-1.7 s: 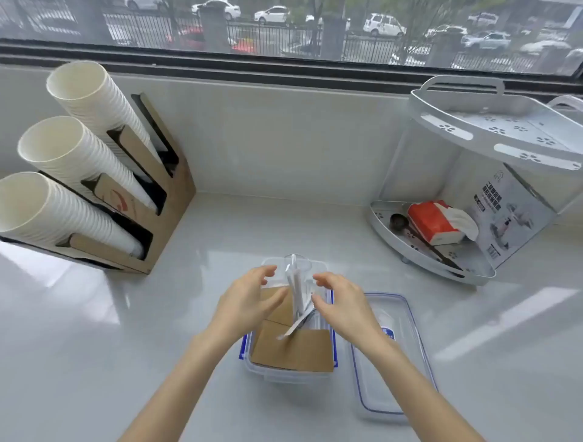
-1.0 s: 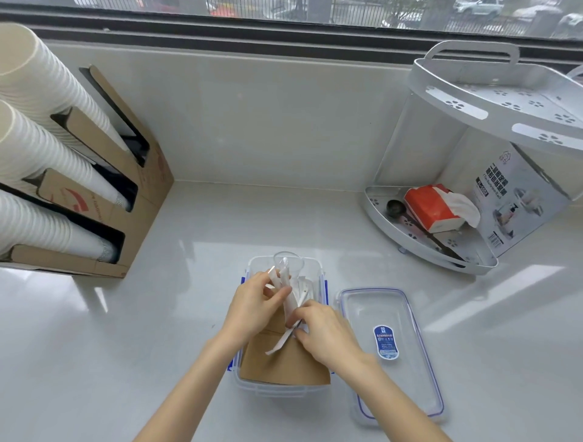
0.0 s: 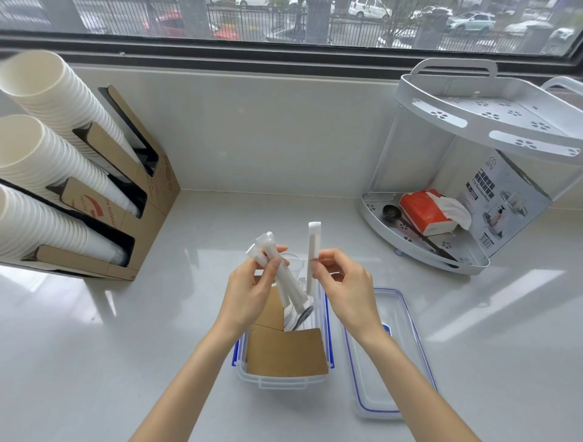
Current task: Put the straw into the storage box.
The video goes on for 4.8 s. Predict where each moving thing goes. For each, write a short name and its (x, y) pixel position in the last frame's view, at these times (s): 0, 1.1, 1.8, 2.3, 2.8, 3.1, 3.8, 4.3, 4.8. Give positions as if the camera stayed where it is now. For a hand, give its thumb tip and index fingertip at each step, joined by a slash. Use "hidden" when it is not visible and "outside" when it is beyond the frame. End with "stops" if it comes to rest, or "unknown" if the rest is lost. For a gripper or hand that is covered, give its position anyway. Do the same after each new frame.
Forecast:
bundle of paper-wrapped straws: (286, 275) (283, 263) (331, 255) (333, 270) (321, 291) (310, 294) (306, 304) (304, 306) (307, 317)
brown cardboard sleeve: (287, 352) (287, 352) (287, 352) (284, 335) (259, 322) stops
brown cardboard sleeve: (271, 311) (271, 311) (271, 311) (271, 311) (274, 325) stops
left hand: (278, 253)/(291, 247) (286, 243)/(296, 250) (293, 316)/(297, 303) (281, 319)/(283, 316) (250, 302)/(246, 297) (252, 301)/(248, 296) stops
right hand: (310, 259)/(308, 261) (283, 280)/(291, 290) (318, 260)/(322, 273) (320, 274)/(320, 274) (315, 294)/(321, 300) (313, 285)/(318, 287) (316, 306)/(316, 296) (313, 308)/(319, 273) (310, 328)/(308, 319)

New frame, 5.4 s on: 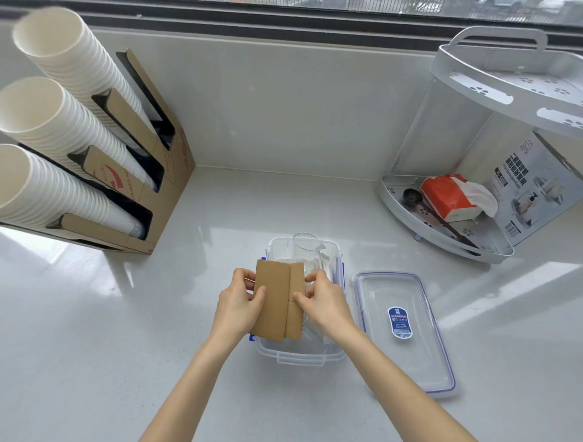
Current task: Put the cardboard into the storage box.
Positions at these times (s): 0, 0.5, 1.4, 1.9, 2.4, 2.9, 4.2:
brown cardboard sleeve: (271, 300) (265, 285) (295, 282) (273, 307) (270, 309) (266, 310) (266, 334)
brown cardboard sleeve: (295, 301) (307, 282) (307, 284) (276, 309) hidden hidden hidden
left hand: (261, 281)/(257, 276) (249, 274)/(255, 267) (269, 277)/(269, 263) (280, 286)/(274, 276) (270, 285)/(271, 263) (269, 286)/(273, 271) (278, 290)/(283, 297)
right hand: (296, 287)/(302, 277) (324, 272)/(317, 265) (305, 274)/(296, 275) (280, 293)/(277, 293) (263, 303)/(262, 296) (270, 304)/(270, 291) (314, 311)/(318, 307)

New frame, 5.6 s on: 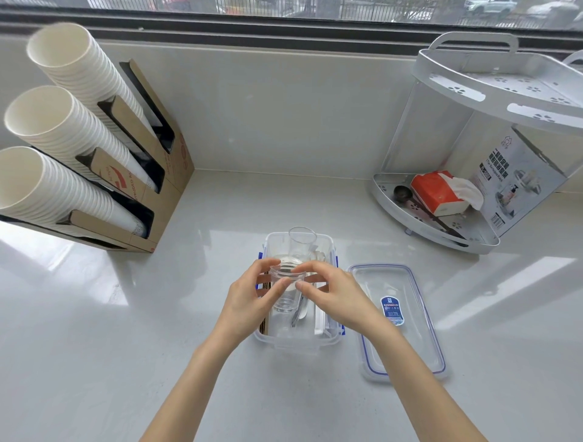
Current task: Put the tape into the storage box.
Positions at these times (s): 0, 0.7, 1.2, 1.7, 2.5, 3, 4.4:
white tape roll: (288, 273) (288, 273) (288, 273) (288, 273) (290, 271) (289, 266) (286, 260)
small clear plastic cup: (302, 242) (307, 241) (300, 237) (288, 275) hidden hidden hidden
stack of small clear plastic cups: (286, 285) (278, 279) (283, 282) (286, 289) (318, 279) (322, 279) (290, 299)
left hand: (287, 276)/(282, 259) (277, 270)/(271, 254) (286, 274)/(275, 251) (291, 282)/(283, 253) (292, 285)/(290, 272) (281, 268)/(290, 263) (269, 294)/(267, 256)
right hand: (296, 279)/(288, 268) (309, 251)/(302, 240) (314, 235)/(304, 233) (293, 276)/(280, 273) (329, 270)/(317, 260) (329, 270)/(318, 262) (300, 284)/(287, 275)

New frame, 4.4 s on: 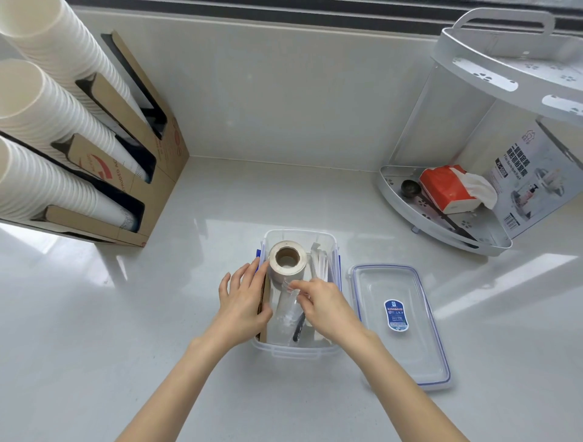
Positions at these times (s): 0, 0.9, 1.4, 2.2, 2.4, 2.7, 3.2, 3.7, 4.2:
stack of small clear plastic cups: (289, 303) (282, 322) (283, 324) hidden hidden hidden hidden hidden (292, 329)
wrapped plastic spoons: (300, 325) (300, 325) (300, 325) (307, 315) (308, 313) (310, 311) (309, 311) (310, 302) (312, 295)
left hand: (267, 300)/(265, 256) (267, 295)/(257, 274) (266, 294)/(260, 282) (318, 297)/(317, 276) (319, 297)/(321, 266) (311, 297)/(319, 273) (307, 290)/(311, 267) (316, 291)/(319, 254) (312, 269)/(316, 258)
right hand: (300, 287)/(287, 276) (285, 303)/(269, 294) (285, 301)/(277, 289) (334, 287)/(327, 269) (335, 287)/(327, 270) (334, 286)/(326, 270) (335, 286)/(326, 271) (334, 285)/(326, 270) (350, 284)/(343, 268)

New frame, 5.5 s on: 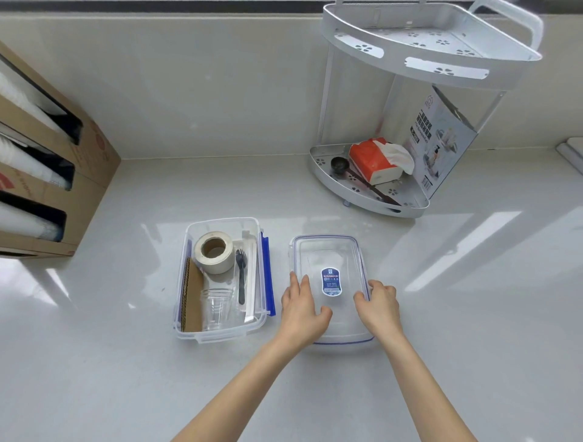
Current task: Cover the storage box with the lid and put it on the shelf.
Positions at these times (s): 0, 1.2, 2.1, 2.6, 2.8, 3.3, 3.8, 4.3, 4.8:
clear lid with blue trim: (331, 289) (217, 276) stops
left hand: (323, 303)/(304, 271) (188, 290)/(181, 258) (185, 282)/(178, 266) (186, 283)/(176, 266) (185, 283)/(177, 266) (186, 284)/(176, 267) (189, 283)/(162, 277) (187, 283)/(192, 287) (182, 281)/(190, 286)
right hand: (360, 292)/(369, 282) (256, 281)/(263, 260) (255, 280)/(264, 269) (253, 280)/(266, 275) (255, 280)/(263, 278) (258, 278)/(263, 276) (256, 279)/(263, 270) stops

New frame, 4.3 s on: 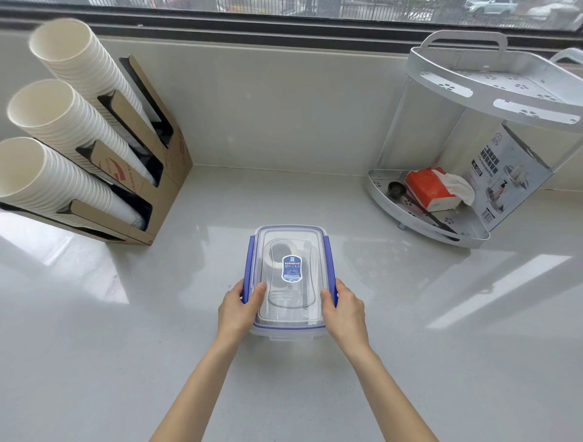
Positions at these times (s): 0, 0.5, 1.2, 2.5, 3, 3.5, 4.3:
clear lid with blue trim: (291, 276) (291, 276) (300, 279) (517, 49) outside (555, 6) (529, 40)
clear storage box with blue latches: (291, 285) (291, 285) (300, 288) (513, 84) (574, 8) (548, 31) (524, 62)
left hand: (262, 282)/(263, 286) (257, 279)/(261, 285) (273, 284)/(271, 292) (469, 62)/(447, 85) (568, 2)/(557, 14) (558, 34)/(542, 43) (536, 61)/(522, 76)
right hand: (325, 287)/(327, 283) (324, 286)/(329, 280) (336, 290)/(341, 280) outside/(565, 61) outside outside outside/(563, 29)

